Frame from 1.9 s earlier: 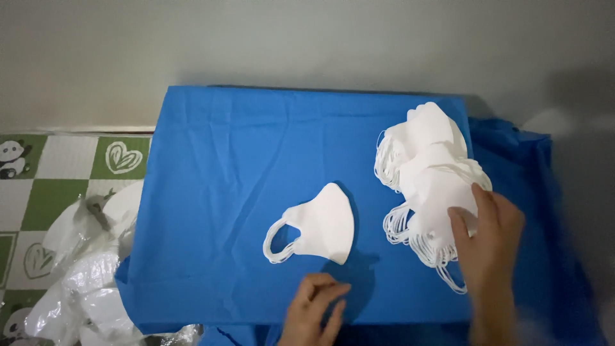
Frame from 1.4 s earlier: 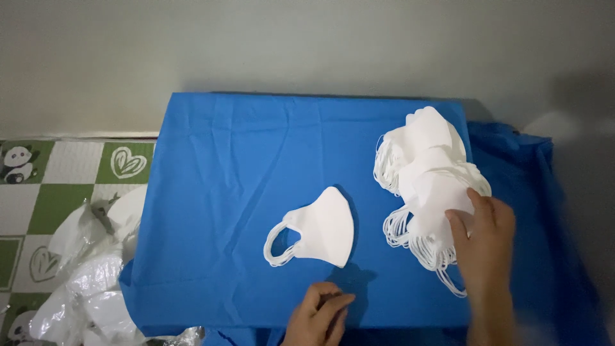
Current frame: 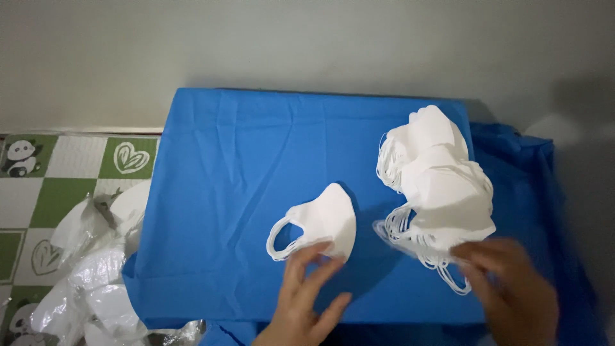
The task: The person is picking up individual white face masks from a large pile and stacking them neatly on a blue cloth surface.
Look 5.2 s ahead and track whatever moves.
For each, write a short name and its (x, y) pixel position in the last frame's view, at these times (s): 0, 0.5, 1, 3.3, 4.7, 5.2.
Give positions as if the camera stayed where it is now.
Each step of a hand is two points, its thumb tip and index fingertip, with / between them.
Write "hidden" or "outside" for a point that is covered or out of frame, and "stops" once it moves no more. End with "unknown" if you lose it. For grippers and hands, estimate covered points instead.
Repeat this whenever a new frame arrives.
white face mask: (437, 250) (340, 229) (324, 223) (326, 217) stops
left hand: (351, 294)/(345, 260) (286, 236)/(289, 219) (277, 229)/(277, 208) (280, 210)/(279, 199) stops
right hand: (465, 264)/(459, 248) (363, 234)/(371, 197) (345, 228)/(342, 206) unknown

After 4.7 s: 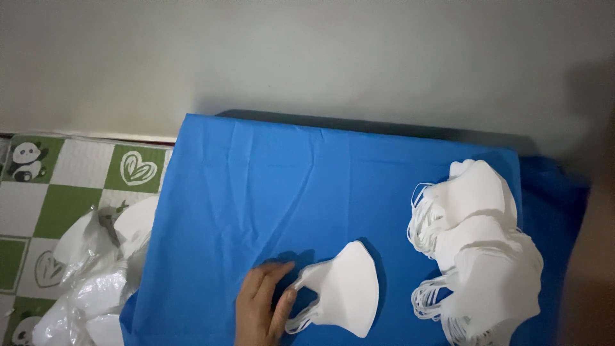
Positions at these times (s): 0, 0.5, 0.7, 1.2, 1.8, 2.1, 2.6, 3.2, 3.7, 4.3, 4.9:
white face mask: (494, 290) (494, 290) (494, 290) (494, 290) (496, 295) (492, 296) outside (379, 334) (351, 307) (345, 301) (351, 311)
left hand: (293, 288)/(293, 266) (293, 287)/(293, 265) (291, 287)/(292, 264) (292, 297)/(290, 271) outside outside outside/(366, 337) outside/(334, 324) (294, 311)/(298, 284) (295, 309)/(292, 279) outside

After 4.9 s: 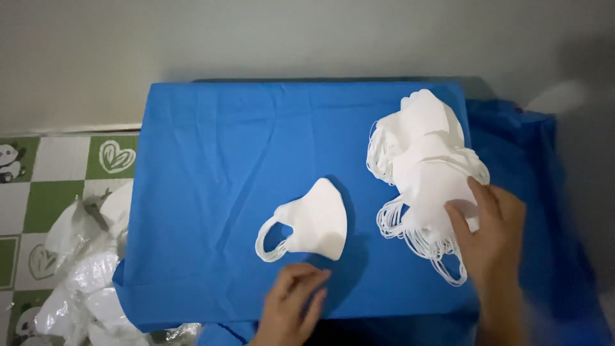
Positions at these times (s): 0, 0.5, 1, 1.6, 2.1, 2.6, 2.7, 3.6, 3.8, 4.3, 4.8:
white face mask: (444, 195) (442, 197) (438, 199) (358, 274) (317, 225) (312, 222) stops
white face mask: hidden hidden hidden (447, 196) (447, 196) (447, 196) (447, 196) (440, 195) (438, 194) (440, 200) (353, 250)
left hand: (323, 291)/(325, 271) (342, 300)/(346, 287) (342, 301)/(348, 288) (345, 293)/(336, 251) (264, 238)/(267, 222) (268, 239)/(263, 216) (267, 239)/(264, 217) (357, 312)/(364, 305) (356, 311)/(364, 305) (356, 313)/(365, 306) (318, 270)/(310, 246)
right hand: (447, 207)/(468, 182) (441, 203)/(461, 178) (439, 204)/(455, 187) (378, 278)/(385, 240) (344, 230)/(339, 209) (335, 229)/(332, 211) (336, 229)/(333, 211) (444, 199)/(461, 176) (446, 197)/(461, 176) (451, 208)/(476, 167) (379, 259)/(370, 233)

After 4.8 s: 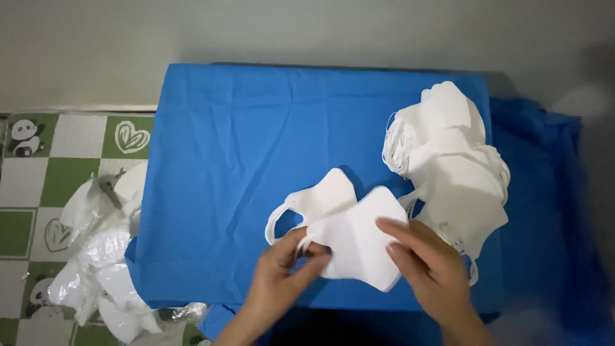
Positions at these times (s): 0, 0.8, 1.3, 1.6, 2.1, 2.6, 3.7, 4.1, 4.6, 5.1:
white face mask: (363, 240) (326, 210) (325, 211) (327, 209) (327, 209) (327, 209) hidden hidden hidden hidden
white face mask: (464, 192) (464, 192) (464, 192) (464, 192) (454, 191) (427, 246) (328, 211) stops
left hand: (326, 258)/(320, 233) (275, 221)/(277, 203) (282, 224)/(276, 202) (300, 264)/(298, 241) (339, 295)/(343, 282) (346, 297)/(338, 254) (287, 221)/(284, 192) (279, 219)/(277, 194) (282, 221)/(272, 197) (318, 292)/(323, 281)
right hand: (389, 251)/(381, 224) (349, 217)/(345, 192) (352, 221)/(347, 196) (439, 206)/(444, 188) (459, 195)/(478, 176) (443, 260)/(445, 232) (352, 222)/(352, 188) (351, 224)/(357, 189) (360, 227)/(360, 198) (460, 192)/(482, 162)

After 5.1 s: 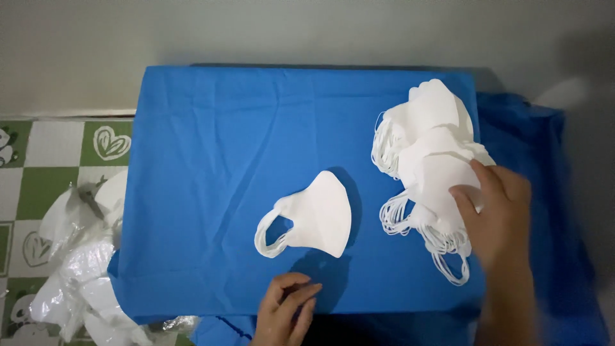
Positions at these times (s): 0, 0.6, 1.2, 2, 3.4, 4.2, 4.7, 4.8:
white face mask: (449, 187) (448, 190) (446, 205) (324, 218) (321, 215) (321, 215) hidden hidden
white face mask: hidden hidden hidden (452, 192) (446, 189) (441, 267) (329, 221) (324, 218)
left hand: (313, 299)/(318, 287) (317, 299)/(320, 286) (313, 298)/(319, 286) (269, 227)/(268, 205) (340, 303)/(345, 290) (332, 305)/(335, 282) (267, 238)/(264, 211) (267, 232)/(267, 209)
right hand: (452, 191)/(473, 161) (453, 191)/(469, 169) (468, 205)/(466, 193) (349, 221)/(348, 193) (452, 192)/(470, 155) (470, 269)/(477, 286) (358, 221)/(358, 189) (352, 218)/(349, 189)

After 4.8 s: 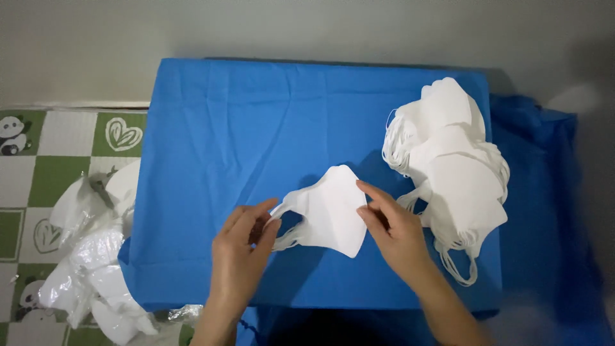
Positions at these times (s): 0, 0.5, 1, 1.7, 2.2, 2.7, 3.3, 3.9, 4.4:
white face mask: (464, 190) (464, 190) (464, 190) (456, 189) (442, 252) (340, 213) (327, 209) stops
left hand: (276, 223)/(277, 201) (280, 224)/(278, 200) (279, 224)/(271, 197) (351, 300)/(358, 291) (356, 307)/(355, 274) (280, 225)/(280, 200) (281, 225)/(281, 200) (281, 228)/(266, 195) (344, 299)/(348, 284)
right hand: (361, 213)/(359, 184) (353, 214)/(347, 192) (361, 217)/(359, 191) (460, 193)/(482, 161) (481, 272)/(469, 252) (369, 218)/(369, 187) (353, 216)/(346, 195) (369, 219)/(365, 195) (464, 190)/(478, 157)

